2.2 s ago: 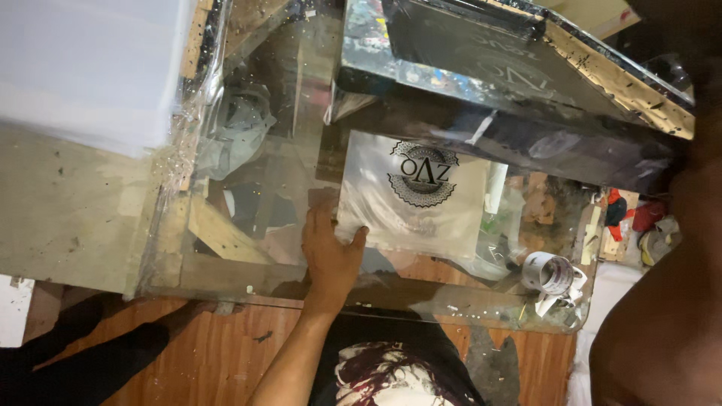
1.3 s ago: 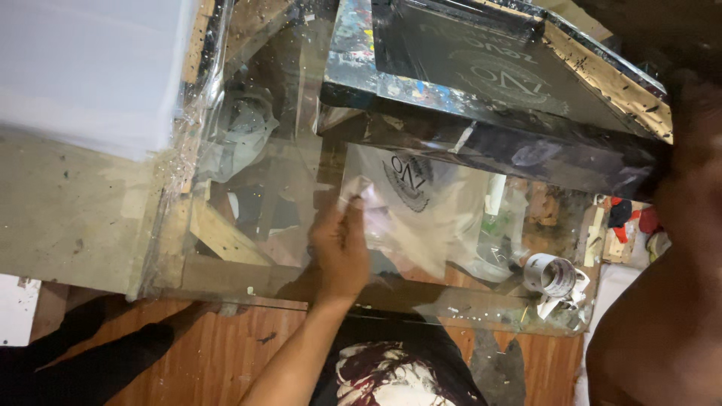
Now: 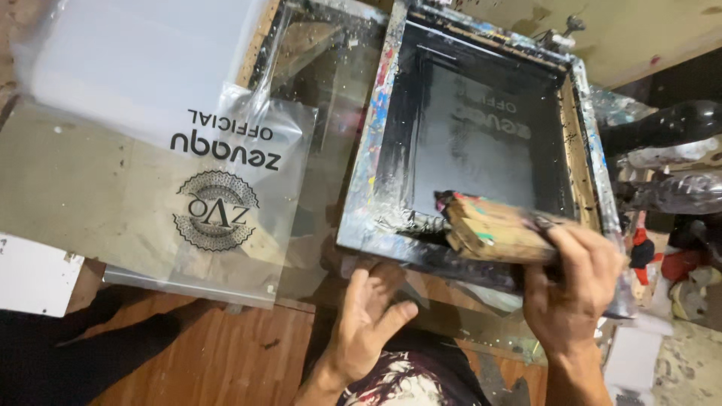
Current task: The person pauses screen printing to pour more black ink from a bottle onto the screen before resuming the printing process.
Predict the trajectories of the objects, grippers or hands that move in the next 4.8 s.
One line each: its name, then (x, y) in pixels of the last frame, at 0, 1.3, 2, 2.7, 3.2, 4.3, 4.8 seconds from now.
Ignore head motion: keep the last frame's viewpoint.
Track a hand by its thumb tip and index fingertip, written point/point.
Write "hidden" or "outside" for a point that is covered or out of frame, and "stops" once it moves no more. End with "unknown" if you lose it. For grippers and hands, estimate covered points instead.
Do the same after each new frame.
paint-splattered screen printing frame: (483, 152) (461, 159) (454, 147) (456, 147) (458, 152) stops
wooden squeegee: (513, 233) (465, 232) (478, 98) (479, 80) (492, 177) (495, 93) (489, 195)
left hand: (411, 312)/(379, 300) (388, 295)/(374, 285) (389, 294)/(378, 280) (388, 295)/(376, 281) (382, 295)/(365, 302) (374, 293)/(367, 285) (380, 285)/(376, 282)
right hand: (537, 256)/(552, 234) (461, 252)/(450, 214) (471, 118)/(473, 71) (471, 95)/(472, 52) (497, 193)/(487, 163) (499, 115)/(485, 73) (496, 212)/(480, 176)

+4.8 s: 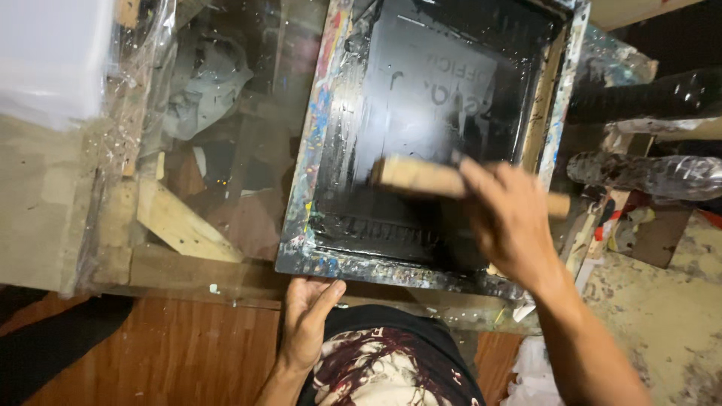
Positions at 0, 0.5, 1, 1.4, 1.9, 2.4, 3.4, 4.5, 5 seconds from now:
paint-splattered screen printing frame: (434, 130) (437, 132) (429, 125) (431, 122) (443, 131) (439, 133) (431, 127) (435, 130) (444, 146)
wooden squeegee: (472, 188) (457, 218) (494, 19) outside (456, 210) (452, 241) outside outside outside
left hand: (341, 289)/(337, 284) (342, 292)/(331, 291) (340, 290)/(334, 278) (340, 294)/(332, 287) (344, 291)/(315, 309) (343, 294)/(322, 306) (344, 298)/(336, 280) (322, 288)/(304, 293) (320, 286)/(298, 295)
right hand: (477, 206)/(464, 167) (451, 239)/(444, 202) (479, 56)/outside (477, 28)/outside (450, 229)/(443, 190) (447, 256)/(439, 226) (483, 18)/outside (647, 267)/(663, 246) (513, 324)/(540, 314)

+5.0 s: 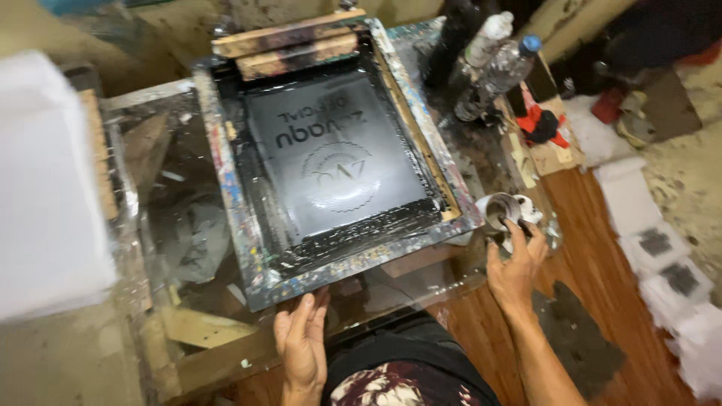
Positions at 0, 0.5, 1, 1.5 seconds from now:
left hand: (311, 307)/(297, 323) (313, 297)/(301, 317) (319, 291)/(310, 311) (316, 286)/(306, 283)
right hand: (494, 250)/(507, 228) (427, 258)/(439, 227) (432, 246)/(444, 210) (427, 237)/(433, 197)

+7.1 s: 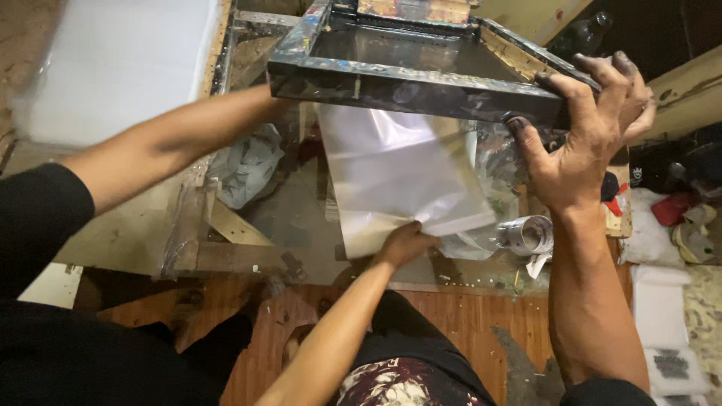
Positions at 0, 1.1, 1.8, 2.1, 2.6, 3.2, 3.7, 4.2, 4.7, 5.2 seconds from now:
paint-splattered screen printing frame: (434, 56) (433, 47) (426, 46) (421, 45) (431, 46) (421, 34) (426, 27) (423, 26) (432, 38) (432, 35)
left hand: (442, 247)/(433, 246) (400, 222)/(426, 245) (437, 213)/(455, 207) (430, 225)/(453, 226) (260, 202)/(296, 212) (335, 130)/(322, 118) (337, 113)/(326, 100) (330, 126)/(323, 117) (351, 235)/(318, 183) (357, 225)/(327, 187)
right hand: (517, 126)/(545, 86) (516, 115)/(547, 76) (515, 114)/(548, 75) (515, 108)/(548, 72) (530, 107)/(564, 68) (531, 98)/(567, 55) (536, 94)/(573, 52) (538, 93)/(569, 53) (533, 99)/(566, 63) (536, 98)/(564, 62)

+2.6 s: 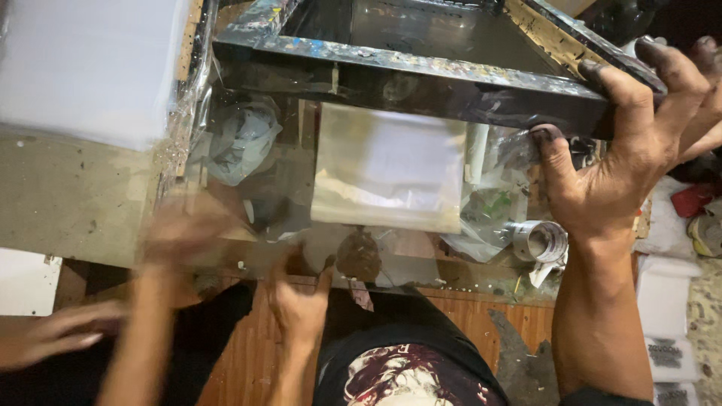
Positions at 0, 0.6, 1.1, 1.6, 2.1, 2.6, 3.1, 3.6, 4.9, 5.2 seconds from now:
paint-splattered screen printing frame: (423, 39) (412, 22) (419, 11) (415, 11) (426, 27) (426, 23) (418, 25) (415, 50) (403, 122) (397, 122)
blank clear plastic bag: (389, 167) (382, 165) (385, 168) (386, 174) (388, 183) (389, 184) (386, 179) (381, 192) hidden hidden
left hand: (237, 199)/(277, 210) (321, 120)/(306, 104) (323, 99)/(312, 83) (316, 114)/(308, 104) (336, 238)/(301, 179) (343, 227)/(312, 184) (343, 224)/(309, 179) (342, 235)/(305, 178) (337, 256)/(323, 275) (344, 252)/(335, 267)
right hand: (543, 132)/(594, 77) (546, 120)/(601, 61) (553, 116)/(609, 57) (555, 117)/(604, 58) (548, 121)/(599, 69) (552, 121)/(596, 68) (545, 122)/(591, 64) (516, 161)/(566, 109) (420, 18)/outside (439, 21)/outside

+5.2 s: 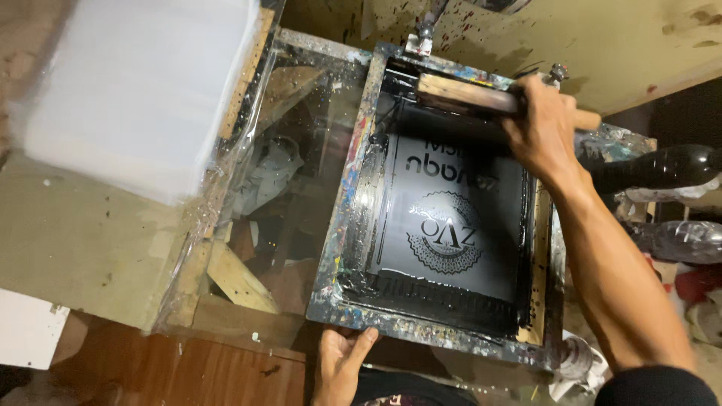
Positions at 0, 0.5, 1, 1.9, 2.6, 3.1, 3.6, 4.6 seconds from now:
wooden squeegee: (505, 104) (487, 242) (419, 317) (407, 323) (410, 322) (410, 322) (409, 321) hidden
clear ink bottle with blue cap: (677, 240) (677, 240) (677, 240) (677, 240) (547, 139) (573, 140) (551, 131) (608, 169)
left hand: (371, 340)/(358, 352) (369, 337)/(361, 337) (364, 336)/(364, 320) (371, 323)/(363, 322) (376, 333)/(376, 327) (383, 341)/(381, 327) (383, 352)/(377, 329) unknown
right hand: (507, 127)/(517, 105) (492, 263)/(496, 236) (429, 339)/(418, 320) (637, 241)/(684, 250) (526, 165)/(542, 123) (570, 143)/(570, 136) (527, 155)/(548, 130) (579, 207)/(618, 171)

